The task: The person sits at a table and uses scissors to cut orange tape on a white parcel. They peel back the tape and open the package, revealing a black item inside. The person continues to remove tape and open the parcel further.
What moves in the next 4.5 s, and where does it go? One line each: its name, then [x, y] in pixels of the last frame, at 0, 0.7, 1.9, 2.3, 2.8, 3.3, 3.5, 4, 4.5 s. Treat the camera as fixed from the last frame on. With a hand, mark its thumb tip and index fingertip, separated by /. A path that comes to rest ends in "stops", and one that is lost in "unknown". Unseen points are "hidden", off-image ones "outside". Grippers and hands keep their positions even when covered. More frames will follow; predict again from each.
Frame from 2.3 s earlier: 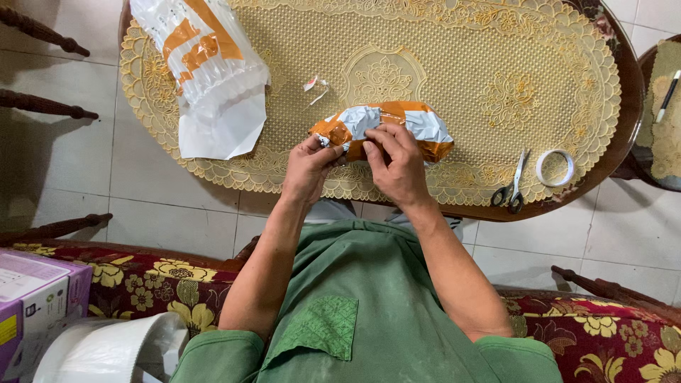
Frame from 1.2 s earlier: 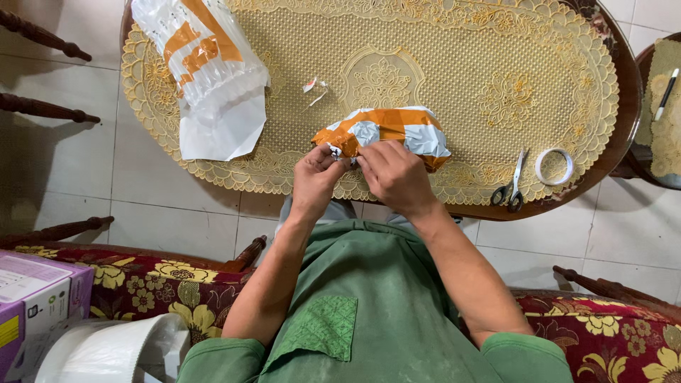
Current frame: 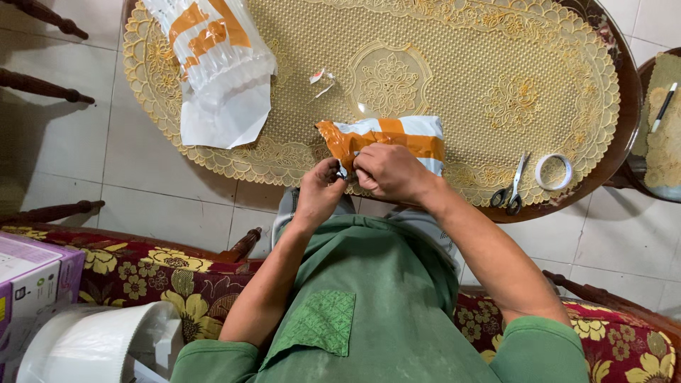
small white parcel with orange tape: [383, 144] [380, 147] [378, 153] [377, 149] [378, 152] [379, 162] stops
left hand: [344, 179]/[346, 163] [344, 186]/[347, 183] [344, 181]/[344, 178] [339, 179]/[341, 175] [340, 183]/[339, 187] [340, 189]/[334, 196] [340, 189]/[333, 196] [349, 168]/[353, 173] [352, 181]/[354, 189]
right hand: [360, 174]/[362, 169] [363, 177]/[365, 175] [361, 184]/[352, 175] [355, 197]/[342, 163] [340, 167]/[341, 170] [335, 153]/[335, 147] [334, 146]/[332, 140] [340, 141]/[339, 136] [339, 133]/[338, 131]

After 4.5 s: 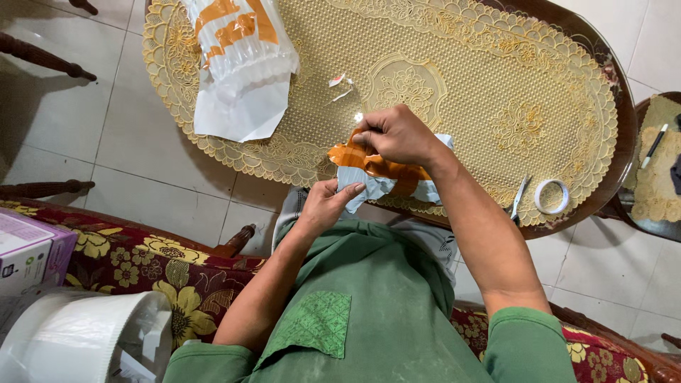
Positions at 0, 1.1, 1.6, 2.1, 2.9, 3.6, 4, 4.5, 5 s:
left hand: [360, 188]/[361, 195] [352, 170]/[353, 168] [343, 172]/[347, 168] [346, 159]/[350, 157] [341, 162]/[342, 164] [346, 154]/[347, 145] [352, 155]/[350, 152] [347, 152]/[342, 153] [346, 156]/[345, 150]
right hand: [356, 139]/[355, 136] [374, 182]/[370, 177] [364, 203]/[349, 180] [349, 179]/[346, 146] [366, 147]/[365, 150] [343, 189]/[356, 161] [349, 155]/[364, 145] [363, 147]/[362, 142] [363, 148]/[364, 146]

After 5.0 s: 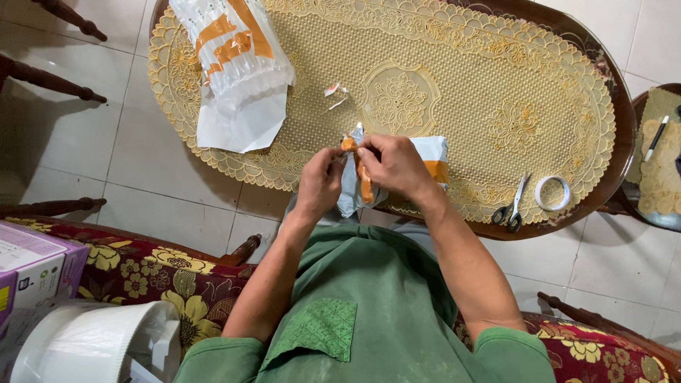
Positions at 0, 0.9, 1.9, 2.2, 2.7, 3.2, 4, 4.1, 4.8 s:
left hand: [345, 159]/[344, 154] [342, 149]/[341, 151] [350, 157]/[356, 146] [354, 154]/[354, 148] [357, 153]/[359, 147] [357, 152]/[355, 147] [345, 152]/[344, 152] stops

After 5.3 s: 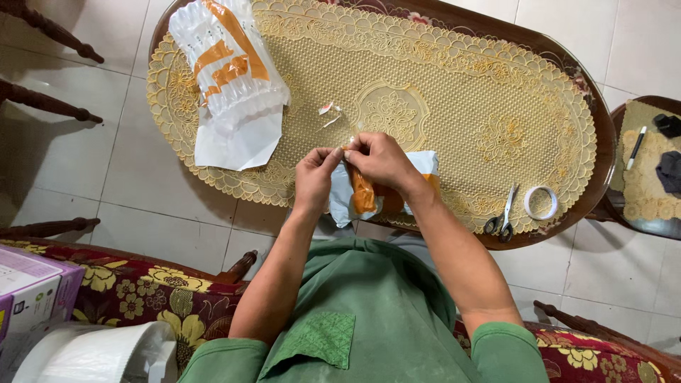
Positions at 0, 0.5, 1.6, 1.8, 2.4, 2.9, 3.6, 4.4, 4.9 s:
left hand: [339, 150]/[340, 152] [337, 150]/[336, 157] [330, 155]/[338, 169] [326, 158]/[336, 166] [324, 157]/[331, 172] [324, 155]/[328, 176] [318, 153]/[318, 176] [400, 174]/[402, 168] [398, 174]/[394, 174]
right hand: [347, 155]/[352, 156] [351, 151]/[352, 155] [376, 156]/[383, 171] [394, 155]/[400, 171] [434, 151]/[439, 166] [451, 155]/[456, 173] [423, 147]/[429, 163] [417, 147]/[419, 161] [426, 153]/[414, 154]

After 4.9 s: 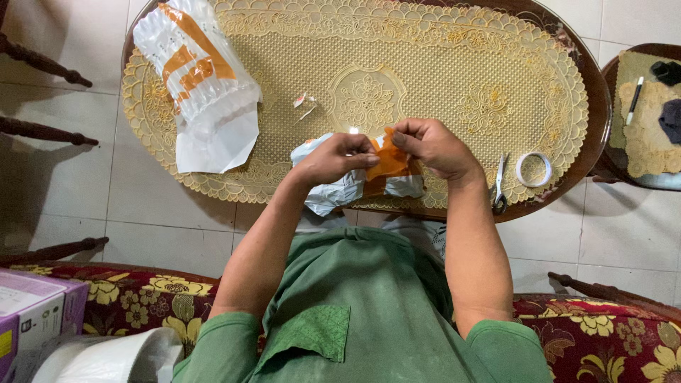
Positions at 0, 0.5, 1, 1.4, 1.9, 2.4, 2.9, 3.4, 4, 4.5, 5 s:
left hand: [374, 160]/[371, 161] [348, 149]/[350, 150] [350, 150]/[352, 150] [345, 163]/[345, 132] [312, 150]/[313, 158] [341, 162]/[340, 179] [332, 170]/[340, 176] [346, 179]/[341, 176] [371, 171]/[354, 163] [376, 161]/[365, 158] [377, 158]/[370, 149]
right hand: [398, 135]/[388, 138] [413, 152]/[383, 152] [391, 162]/[388, 159] [389, 164]/[388, 162] [388, 166]/[389, 162] [354, 196]/[355, 188] [354, 190]/[357, 183] [370, 171]/[369, 167] [393, 149]/[388, 147] [401, 139]/[398, 136] [400, 139]/[398, 134]

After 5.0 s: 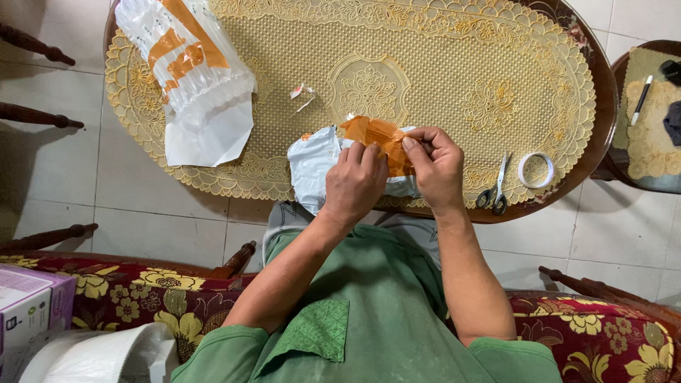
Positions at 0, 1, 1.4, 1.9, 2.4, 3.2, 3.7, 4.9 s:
left hand: [383, 159]/[376, 150] [369, 164]/[368, 162] [361, 165]/[360, 161] [356, 172]/[362, 171] [338, 195]/[332, 187] [326, 194]/[335, 197] [332, 189]/[343, 187] [332, 197]/[335, 194]
right hand: [408, 140]/[406, 135] [395, 147]/[392, 144] [390, 147]/[385, 142] [383, 173]/[379, 169] [372, 195]/[370, 188] [360, 216]/[350, 201] [364, 203]/[362, 193] [365, 218]/[353, 204]

